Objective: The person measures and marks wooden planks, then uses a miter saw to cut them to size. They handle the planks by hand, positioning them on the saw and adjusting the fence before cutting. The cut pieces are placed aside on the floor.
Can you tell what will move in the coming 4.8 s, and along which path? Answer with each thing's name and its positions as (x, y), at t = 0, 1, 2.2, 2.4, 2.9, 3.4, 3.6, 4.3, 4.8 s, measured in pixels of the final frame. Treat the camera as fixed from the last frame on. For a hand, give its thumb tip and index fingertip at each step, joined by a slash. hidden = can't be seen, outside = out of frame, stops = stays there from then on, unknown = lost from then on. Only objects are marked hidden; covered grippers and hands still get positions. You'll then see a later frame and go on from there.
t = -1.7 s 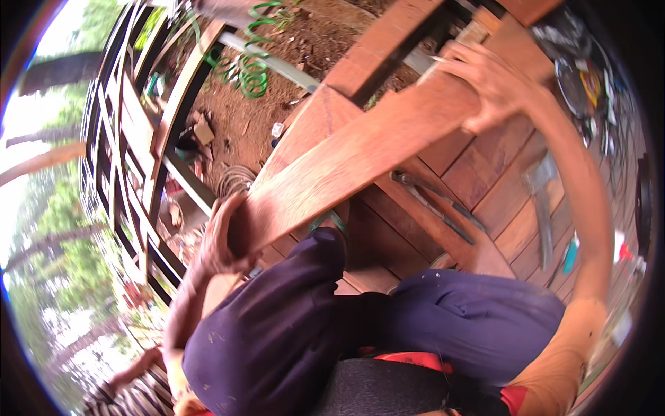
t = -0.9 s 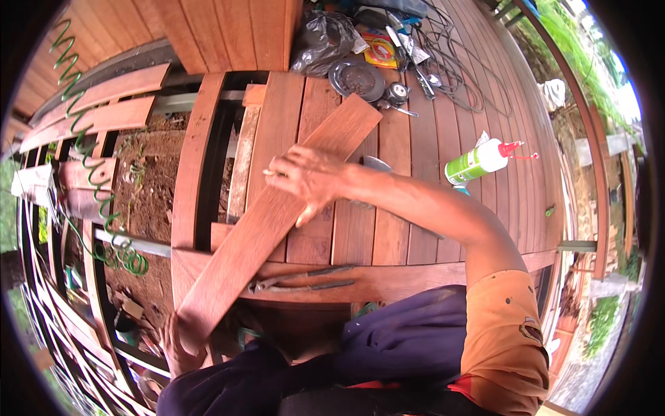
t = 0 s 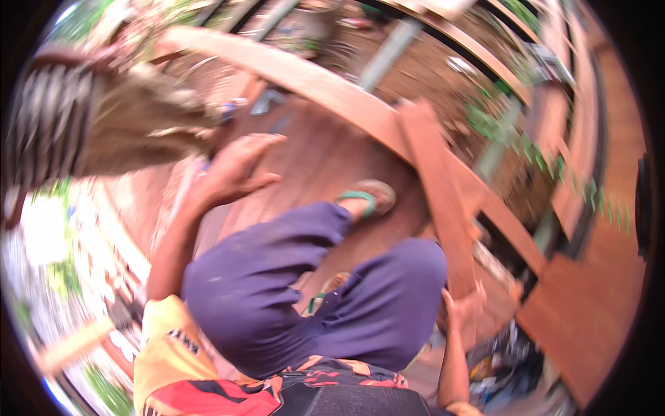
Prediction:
green and white glue bottle: hidden hidden (399, 397) (414, 400) (422, 411) stops
try square with teal handle: (379, 388) (379, 388) (379, 388) (379, 388) (378, 388) (377, 387) (378, 389) (424, 379) (434, 329)
left hand: (270, 181)/(281, 137) (261, 273)/(260, 269) (279, 202)/(294, 185) (301, 177)/(314, 173) (294, 245)/(328, 225) (434, 377)/(424, 343) outside/(525, 377) (418, 200)/(405, 217) (428, 256)/(417, 244)
right hand: (442, 292)/(479, 282) (409, 318)/(427, 306) (384, 397)/(393, 392) (404, 403)/(417, 398) (379, 384)/(392, 382) (372, 389)/(386, 382) (373, 393)/(384, 387) (418, 379)/(421, 385) (427, 337)/(435, 346)

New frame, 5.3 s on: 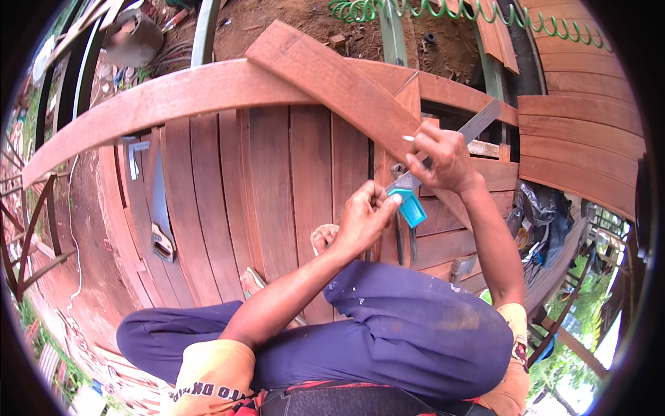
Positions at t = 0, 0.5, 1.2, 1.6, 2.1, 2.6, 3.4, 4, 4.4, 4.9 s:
long wooden plank: (384, 121) (384, 121) (384, 121) (384, 121) (384, 121) (384, 121) (384, 121) (389, 145) (380, 139) (349, 163)
try square with teal handle: (426, 170) (394, 134) (392, 132) (394, 128) (384, 131) (383, 140) (383, 129) (276, 204) (289, 200) (305, 196)
small pencil: (409, 138) (428, 139) (454, 141) (419, 126) (393, 117) (390, 120) (402, 91) hidden hidden hidden
left hand: (399, 200)/(391, 203) (380, 162)/(383, 172) (384, 156)/(385, 159) (381, 154)/(382, 162) (379, 149)/(381, 157) (381, 153)/(383, 163) (373, 149)/(370, 163) (225, 236)/(229, 240) (254, 228)/(254, 234) (283, 255)/(264, 225)
right hand: (411, 158)/(420, 151) (412, 213)/(427, 199) (441, 139)/(444, 124) (409, 125)/(406, 113) (386, 120)/(386, 117) (380, 127)/(382, 125) (397, 89)/(403, 87) (412, 193)/(450, 153) (422, 190)/(452, 152) (396, 209)/(427, 150)

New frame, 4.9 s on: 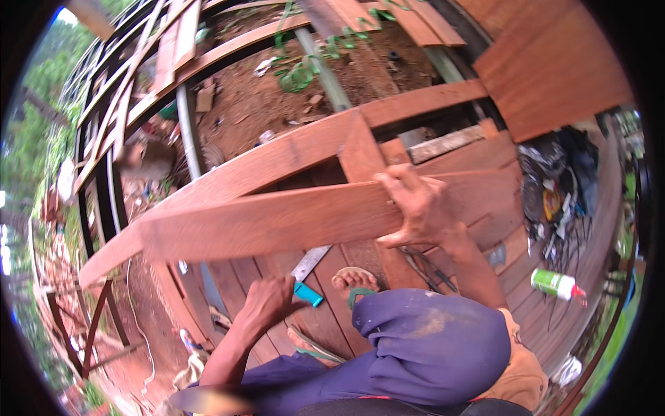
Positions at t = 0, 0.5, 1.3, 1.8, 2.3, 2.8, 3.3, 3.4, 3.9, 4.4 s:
long wooden plank: (348, 211) (357, 210) (374, 187) (377, 158) (384, 159) stops
left hand: (309, 306)/(288, 286) (238, 312)/(206, 261) (274, 279)/(256, 231) (306, 220)/(293, 170) (335, 208)/(319, 160) (337, 205)/(325, 155) (333, 203)/(324, 156) (334, 204)/(325, 155) stops
right hand: (383, 238)/(382, 177) (379, 231)/(363, 183) (403, 200)/(389, 155) (432, 161)/(422, 120) (452, 158)/(440, 117) stops

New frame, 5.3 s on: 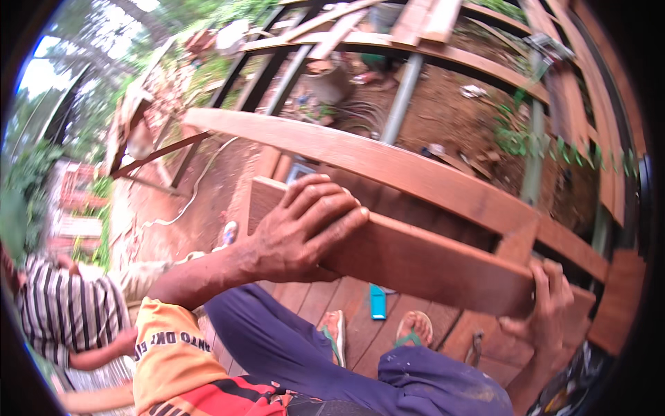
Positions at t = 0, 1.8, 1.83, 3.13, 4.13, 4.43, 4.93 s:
long wooden plank: (426, 265) hidden hidden (179, 367) (160, 303) (159, 288) (143, 285)
right hand: (503, 321)/(536, 266) outside/(105, 415) outside (132, 290)/(139, 287) (125, 250)/(126, 247) (122, 237)/(125, 237) (118, 231)/(120, 231)

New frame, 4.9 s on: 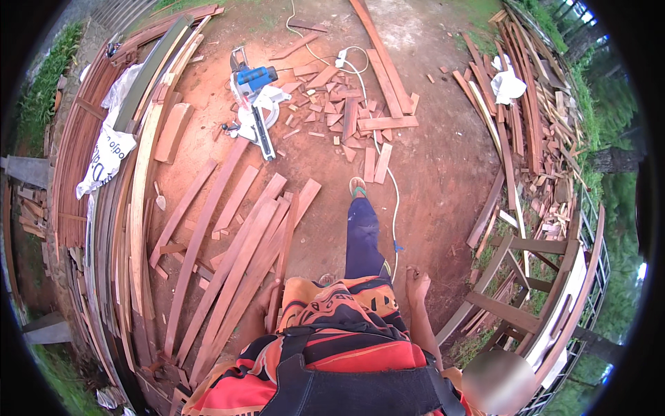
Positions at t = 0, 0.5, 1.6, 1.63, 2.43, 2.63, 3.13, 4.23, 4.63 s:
long wooden plank: (283, 260) (283, 240) (389, 159) stops
short wooden plank: (388, 123) (388, 123) (390, 128) (392, 129) (383, 148) (379, 142) (379, 129) stops
medium wooden plank: (384, 83) (384, 83) (384, 83) (384, 83) (384, 83) (384, 83) (384, 83) (394, 91) (362, 131)
small pencil: hidden hidden (430, 168) (431, 171) (415, 168) (410, 170) (410, 156) hidden hidden
left hand: (278, 280)/(284, 289) (299, 264)/(302, 268) (392, 146)/(391, 129) (389, 142)/(387, 126) (385, 157)/(381, 140) (380, 151)/(378, 132) (367, 132)/(363, 125) (353, 132)/(351, 130) (363, 142)/(351, 139)
right hand: (409, 268)/(409, 269) (418, 153)/(417, 162) (424, 163)/(425, 163) (423, 164)/(424, 164) (408, 166)/(409, 166) (405, 166)/(406, 166) (405, 151)/(405, 151) (405, 110)/(401, 113) (355, 174)/(352, 175)

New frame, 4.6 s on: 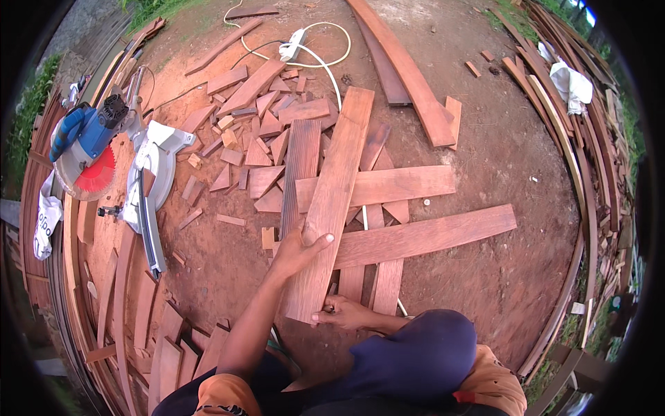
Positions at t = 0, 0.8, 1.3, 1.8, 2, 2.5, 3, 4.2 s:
medium wooden plank: (330, 203) (366, 241) (352, 238) (340, 241) (361, 241) (321, 200) (325, 190) (324, 240)
left hand: (330, 237)/(308, 221) (257, 270)/(267, 230) (272, 273)/(272, 221) (262, 276)/(264, 230) (283, 277)/(289, 230) (262, 272)/(267, 222) (265, 277)/(275, 228) (364, 259)/(364, 224)
right hand: (313, 315)/(311, 311) (388, 263)/(394, 216) (376, 237)/(378, 222) (375, 238)/(376, 220) (386, 241)/(386, 223) (335, 239)/(336, 229) (339, 264)/(335, 243) (428, 246)/(423, 208)

